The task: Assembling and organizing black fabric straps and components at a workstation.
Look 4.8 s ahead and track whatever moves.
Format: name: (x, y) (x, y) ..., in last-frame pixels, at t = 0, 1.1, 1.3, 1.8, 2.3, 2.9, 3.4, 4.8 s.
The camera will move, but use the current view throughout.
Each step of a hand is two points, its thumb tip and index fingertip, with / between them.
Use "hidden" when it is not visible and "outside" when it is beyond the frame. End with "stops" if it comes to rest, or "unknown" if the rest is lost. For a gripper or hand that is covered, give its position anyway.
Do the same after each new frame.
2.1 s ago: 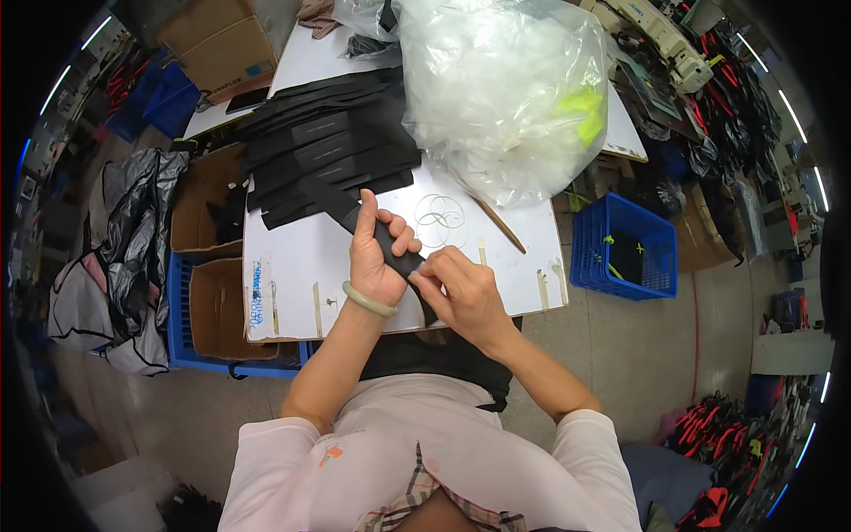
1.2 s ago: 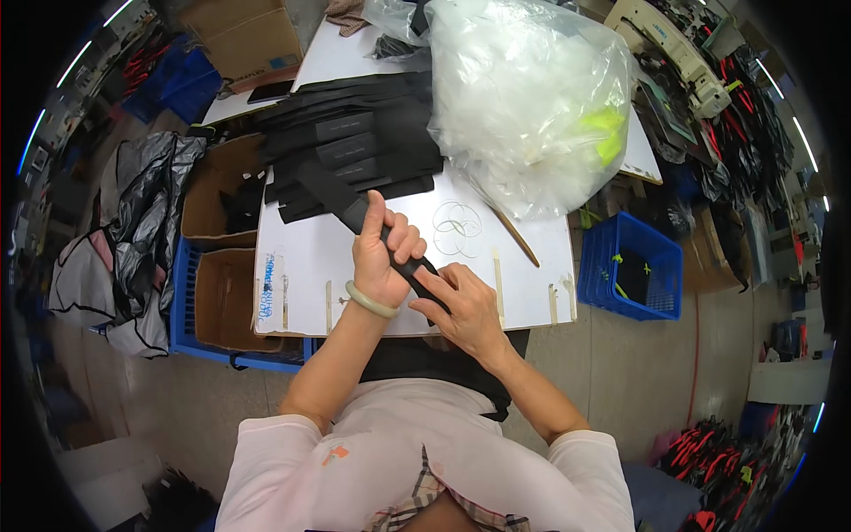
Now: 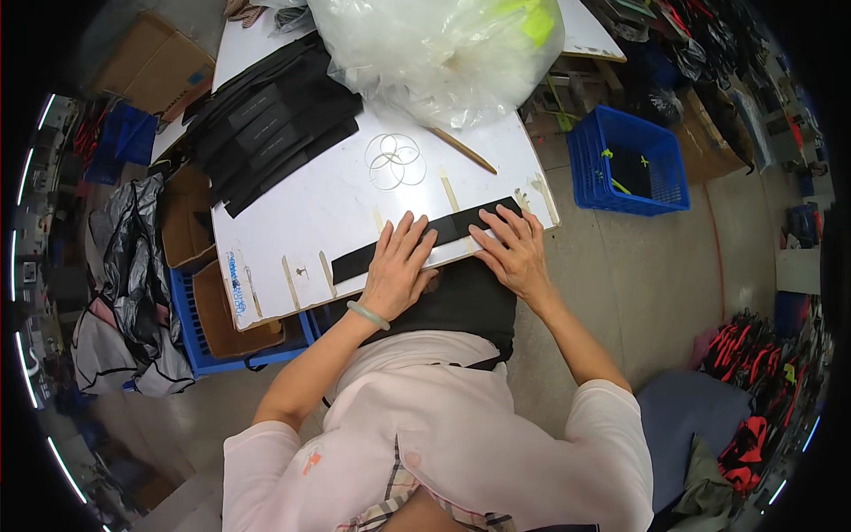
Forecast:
black fabric strap: (428, 235) (427, 242) (427, 240) (425, 244) (423, 241) (306, 263) (313, 255) (428, 242)
left hand: (431, 274)/(437, 232) (444, 271)/(463, 240) (443, 271)/(463, 239) (458, 270)/(468, 239) (462, 271)/(470, 238) (338, 288)/(338, 263) (333, 271)/(340, 252) (449, 252)/(456, 235)
right hand: (481, 254)/(476, 230) (486, 254)/(481, 235) (483, 252)/(481, 232) (364, 268)/(363, 258) (356, 267)/(361, 258) (423, 161)/(424, 157) (456, 204)/(455, 198) (500, 218)/(504, 208)

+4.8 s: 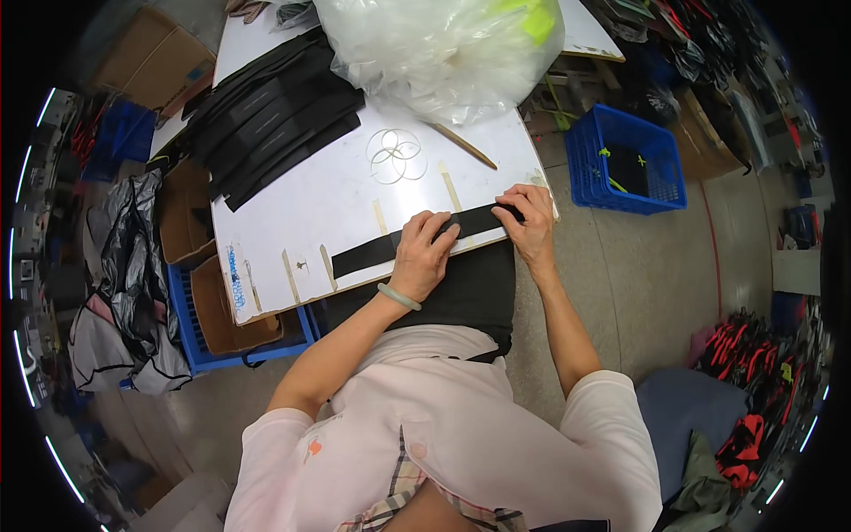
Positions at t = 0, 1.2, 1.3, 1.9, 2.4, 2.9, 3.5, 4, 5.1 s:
black fabric strap: (428, 235) (289, 246) (274, 249) (262, 249) (267, 243) stops
black fabric strap: hidden hidden hidden (291, 165) (314, 173) (357, 169) (352, 167) (338, 197) (360, 171)
left hand: (449, 246)/(456, 229) (308, 255)/(308, 242) (293, 256)/(291, 245) (290, 240)/(284, 226) (307, 161)/(328, 142) (349, 148)/(364, 147) (360, 135)/(373, 156) (338, 158)/(352, 183) (414, 177)/(413, 171)
right hand: (499, 212)/(504, 202) (494, 167)/(489, 163) (419, 154)/(414, 147) (303, 143)/(303, 139) (359, 194)/(372, 193) (402, 199)/(409, 197) (389, 205)/(400, 191) (435, 88)/(438, 80) (411, 207)/(424, 183)

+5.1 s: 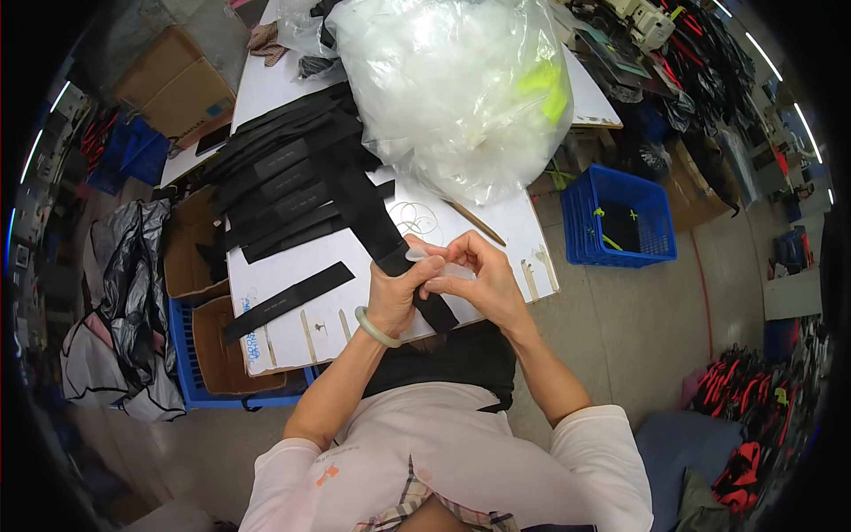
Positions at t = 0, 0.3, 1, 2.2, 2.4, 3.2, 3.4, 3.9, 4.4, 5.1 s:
black fabric strap: (388, 249) (371, 257) (362, 262) (346, 254) (360, 264) (444, 305) (445, 306) (444, 307) (440, 309) (438, 311)
translucent white plastic insert: (437, 263) (427, 264) (424, 293) hidden hidden hidden hidden hidden hidden hidden
left hand: (438, 259)/(436, 251) (372, 227)/(388, 248) (332, 217)/(356, 244) (343, 238)/(395, 244) (376, 262)/(421, 240) (451, 335)/(463, 305) (451, 333)/(463, 306) (456, 331)/(471, 305) (456, 331)/(469, 304) (468, 335)/(475, 308)
right hand: (432, 284)/(444, 262) (438, 291)/(448, 284) (421, 303)/(441, 297) (426, 294)/(431, 278) (431, 290)/(436, 279) (484, 321)/(481, 302) (488, 320)/(482, 304) (497, 319)/(483, 306) (491, 320)/(485, 305) (368, 327)/(374, 320)

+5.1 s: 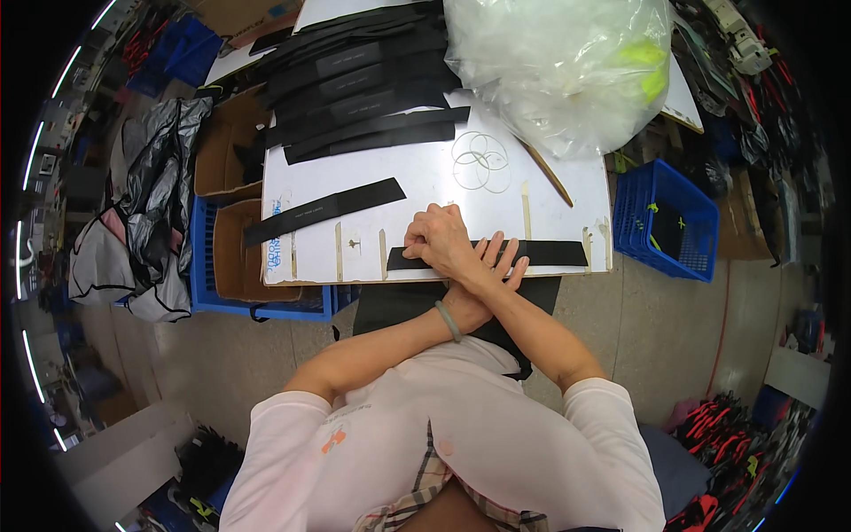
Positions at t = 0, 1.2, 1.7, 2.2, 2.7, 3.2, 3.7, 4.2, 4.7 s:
black fabric strap: (487, 254) (326, 209) stops
black fabric strap: (372, 128) (369, 128) (384, 178) (425, 194) (436, 193) (454, 177) (465, 173) (458, 163) (464, 162)
left hand: (509, 288)/(524, 261) (361, 226)/(348, 188) (401, 169)/(426, 154) (423, 172)/(450, 171) (412, 174)/(478, 184) (452, 136)/(473, 170) (472, 137)/(475, 161) (447, 124)/(470, 158) (466, 125)/(476, 154)
right hand: (406, 254)/(415, 248) (411, 135)/(404, 123) (441, 196)/(449, 179) (472, 235)/(484, 241) (496, 243)/(516, 241) (489, 236)/(506, 219) (475, 232)/(492, 209) (482, 216)/(494, 206) (480, 215)/(501, 205)

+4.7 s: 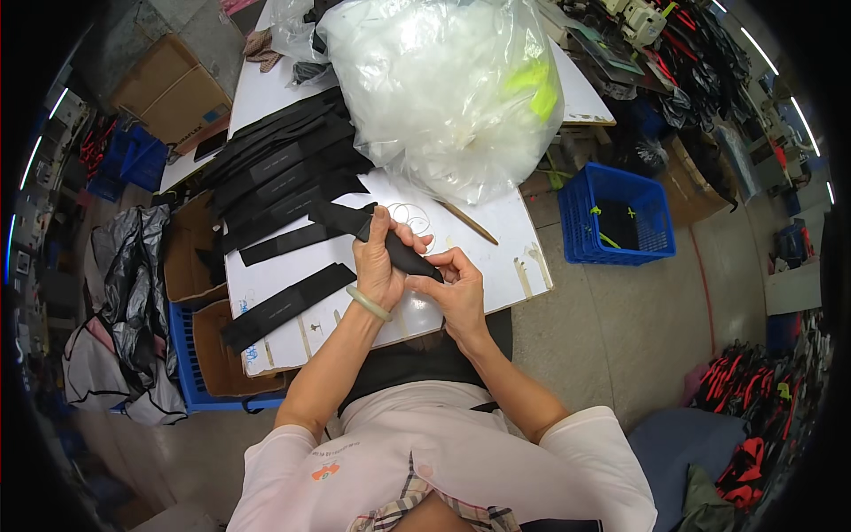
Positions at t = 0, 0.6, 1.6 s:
black fabric strap: (383, 238) (365, 240) (377, 253)
left hand: (376, 206)/(394, 227) (353, 195)/(362, 228) (419, 263)/(423, 254)
right hand: (410, 278)/(427, 265) (428, 227)/(428, 220) (434, 282)/(436, 275)

